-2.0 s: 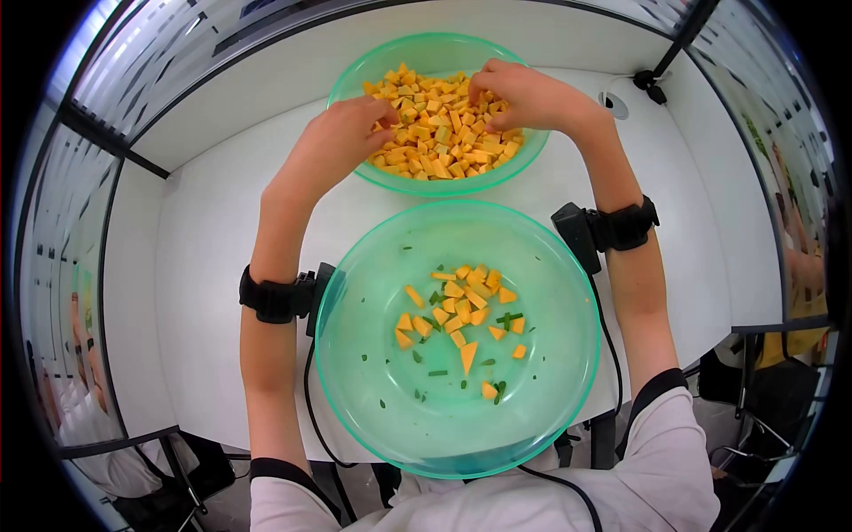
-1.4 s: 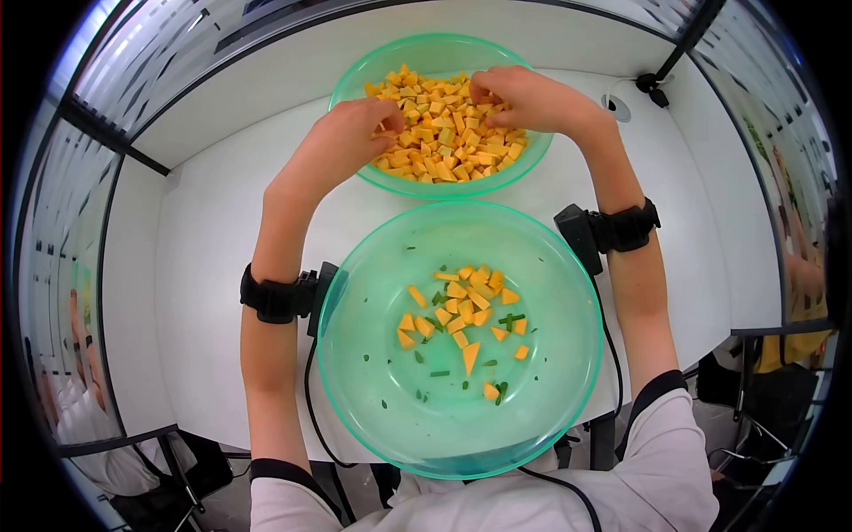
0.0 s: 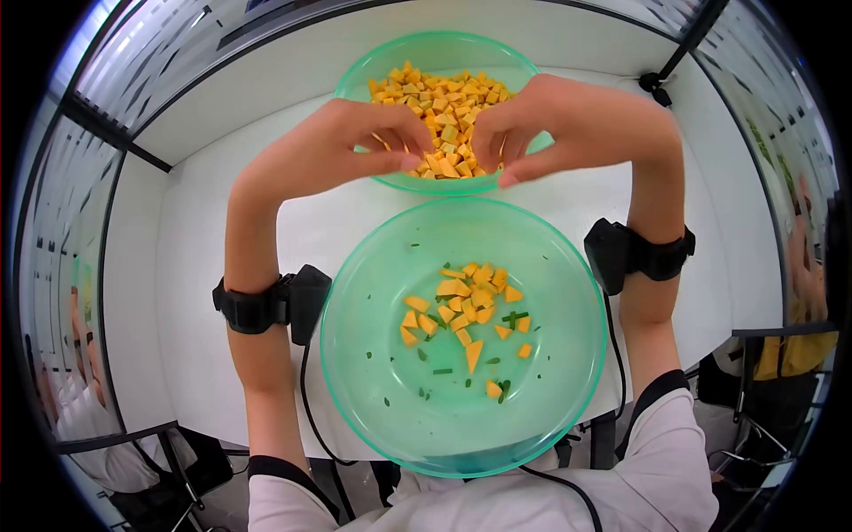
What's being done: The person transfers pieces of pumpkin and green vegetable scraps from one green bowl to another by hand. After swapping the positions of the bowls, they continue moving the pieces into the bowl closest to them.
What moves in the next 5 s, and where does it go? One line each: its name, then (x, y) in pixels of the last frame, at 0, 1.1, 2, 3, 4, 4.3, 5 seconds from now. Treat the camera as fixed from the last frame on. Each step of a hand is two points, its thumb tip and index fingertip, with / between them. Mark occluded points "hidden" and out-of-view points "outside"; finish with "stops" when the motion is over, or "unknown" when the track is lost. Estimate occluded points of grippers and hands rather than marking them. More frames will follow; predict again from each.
left hand: (407, 163)/(417, 151) (406, 138)/(407, 127) (398, 133)/(401, 129) (399, 205)/(421, 200) (401, 144)/(406, 129) (395, 146)/(408, 127) (397, 148)/(403, 139)
right hand: (508, 184)/(497, 164) (490, 131)/(485, 120) (492, 124)/(485, 121) (480, 119)/(475, 118) (489, 140)/(481, 125) (494, 145)/(474, 119) (494, 125)/(486, 111)

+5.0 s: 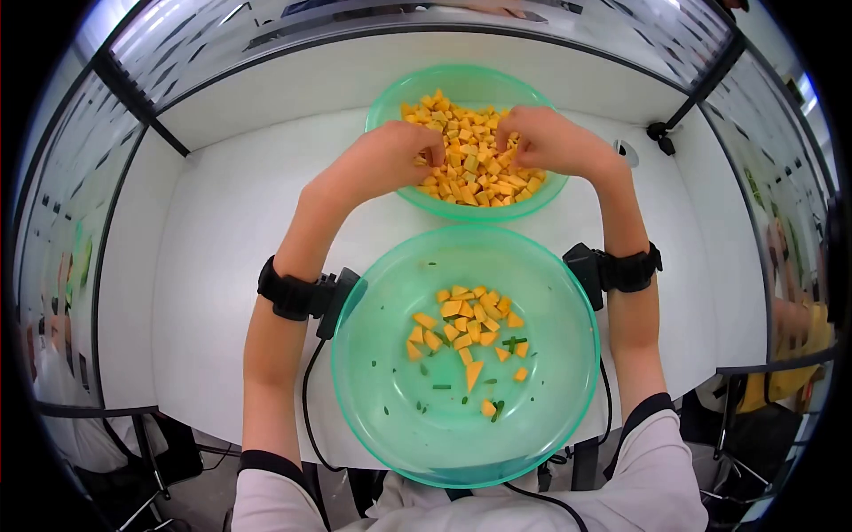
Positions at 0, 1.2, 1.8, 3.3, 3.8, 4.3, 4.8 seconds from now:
small pumpkin chunk: hidden (446, 252) (435, 306) stops
left hand: (425, 171)/(431, 163) (443, 235)/(456, 215) (436, 171)/(455, 156) (445, 179)/(452, 170) (434, 182)/(437, 173) (435, 179)/(435, 174) (450, 198)/(452, 195)
right hand: (514, 160)/(508, 147) (489, 164)/(478, 154) (489, 174)/(474, 160) (527, 182)/(515, 170) (520, 175)/(520, 166) (499, 185)/(496, 175) (505, 173)/(495, 165)

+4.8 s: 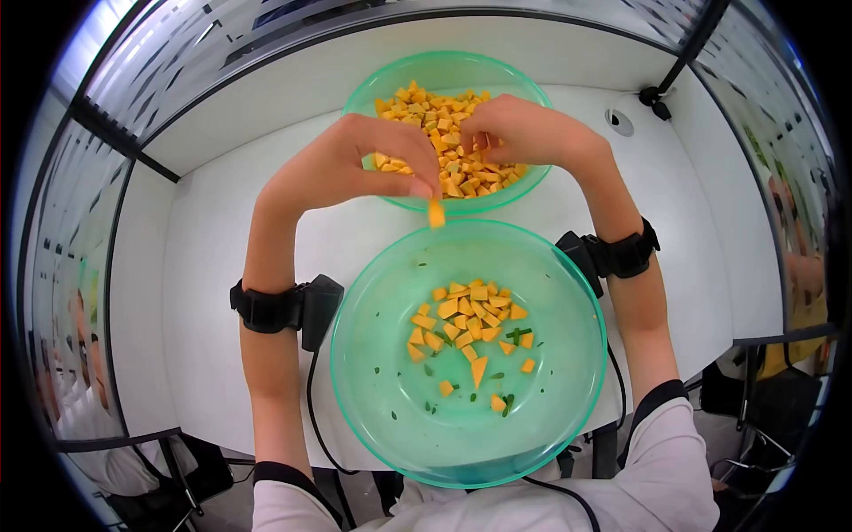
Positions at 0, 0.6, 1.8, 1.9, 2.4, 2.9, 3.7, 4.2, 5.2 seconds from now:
green bowl full of pumpkin pieces: (449, 133) (449, 133) (449, 133) (449, 133) (449, 133) (449, 133) (448, 135) (432, 135) (416, 135)
oblong pumpkin piece: (437, 211) (420, 290) stops
long pumpkin wedge: hidden hidden (458, 183) (459, 184) (487, 222) (449, 311) stops
left hand: (424, 195)/(427, 191) (424, 182)/(427, 176) (431, 181)/(432, 172) (431, 183)/(433, 172) (428, 187)/(431, 180) (426, 187)/(429, 180) (414, 188)/(417, 180) (394, 183)/(394, 175) (392, 190)/(392, 181)
right hand: (489, 158)/(478, 151) (484, 155)/(485, 146) (473, 188)/(459, 173) (474, 187)/(464, 171) (501, 208)/(487, 188) (491, 204)/(489, 171) (496, 239)/(479, 198) (495, 229)/(478, 193) (490, 147)/(483, 142)

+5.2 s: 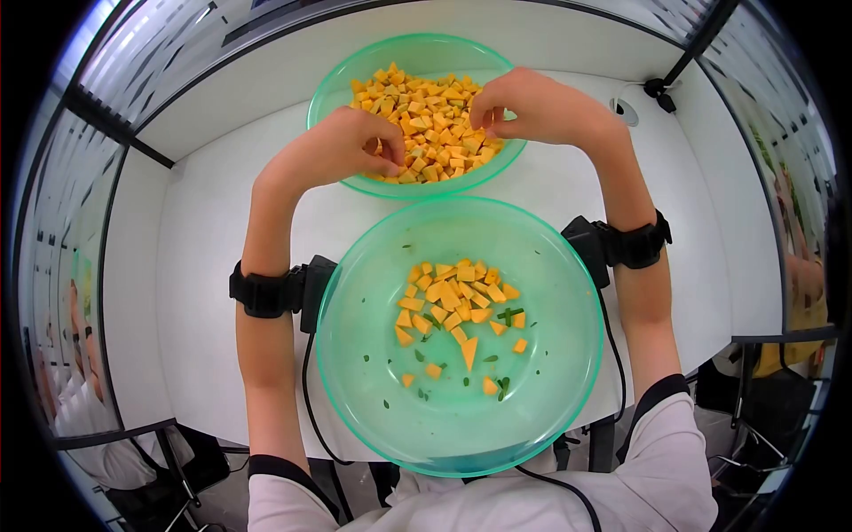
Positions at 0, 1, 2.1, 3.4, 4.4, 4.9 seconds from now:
left hand: (390, 173)/(391, 163) (394, 135)/(394, 127) (405, 134)/(393, 133) (384, 139)/(380, 131) (391, 122)/(381, 126) (393, 122)/(380, 124)
right hand: (493, 130)/(486, 126) (478, 134)/(477, 122) (478, 133)/(469, 121) (476, 131)/(467, 121) (452, 111)/(454, 113) (452, 108)/(450, 108)

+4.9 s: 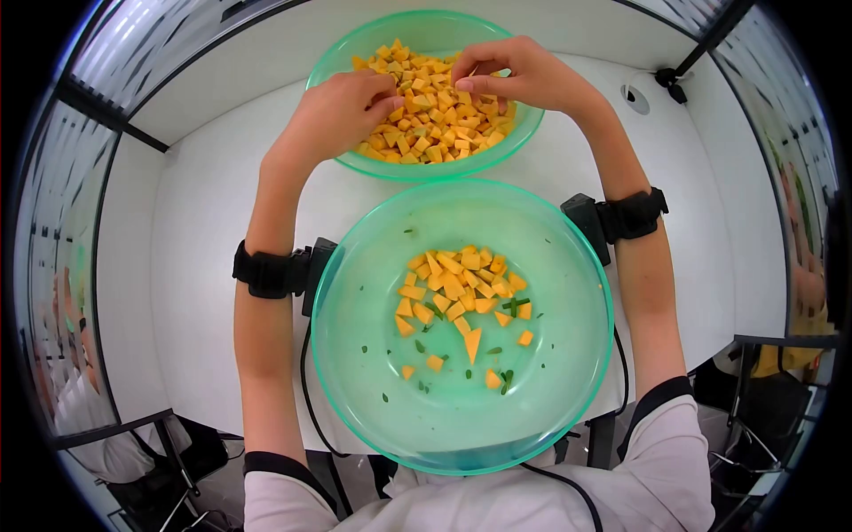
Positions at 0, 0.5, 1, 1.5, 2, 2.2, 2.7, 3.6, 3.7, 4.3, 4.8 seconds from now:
pumpkin cube: hidden hidden hidden hidden hidden hidden (403, 194) (398, 288) stops
angular pumpkin chunk: hidden (462, 83) (462, 81) (463, 79) (464, 88) (481, 94) (490, 247) stops
left hand: (396, 99)/(382, 101) (398, 100)/(384, 104) (396, 99)/(380, 102) (396, 97)/(382, 101) (399, 96)/(382, 104) (392, 88)/(373, 101) (405, 188)/(388, 181) (371, 104)/(376, 100) (369, 105)/(375, 99) (369, 105)/(375, 100) (374, 109)/(381, 107)
right hand: (460, 85)/(458, 86) (462, 75)/(458, 76) (463, 70)/(458, 73) (465, 68)/(459, 73) (462, 77)/(456, 80) (482, 80)/(475, 85) (524, 195)/(516, 182) (491, 94)/(487, 89) (489, 93)/(486, 88) (489, 129)/(467, 106) (477, 109)/(469, 97)

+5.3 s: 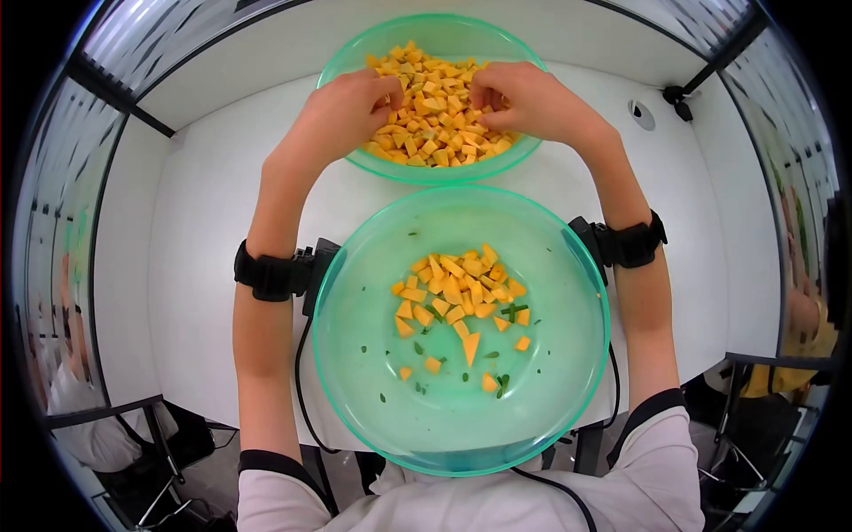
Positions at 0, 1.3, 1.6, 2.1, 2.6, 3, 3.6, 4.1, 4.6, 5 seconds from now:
left hand: (384, 109)/(386, 106) (392, 110)/(387, 102) (393, 110)/(393, 105) (420, 149)/(423, 139) (392, 140)/(393, 129) (392, 138)/(389, 129) (421, 174)/(426, 160) (402, 122)/(399, 116) stops
right hand: (486, 116)/(488, 105) (514, 106)/(508, 98) (508, 116)/(504, 109) (505, 110)/(502, 107) (494, 129)/(489, 120) (487, 128)/(484, 119) (484, 127)/(486, 120) (481, 128)/(483, 121) (481, 116)/(481, 111) (486, 145)/(477, 135)

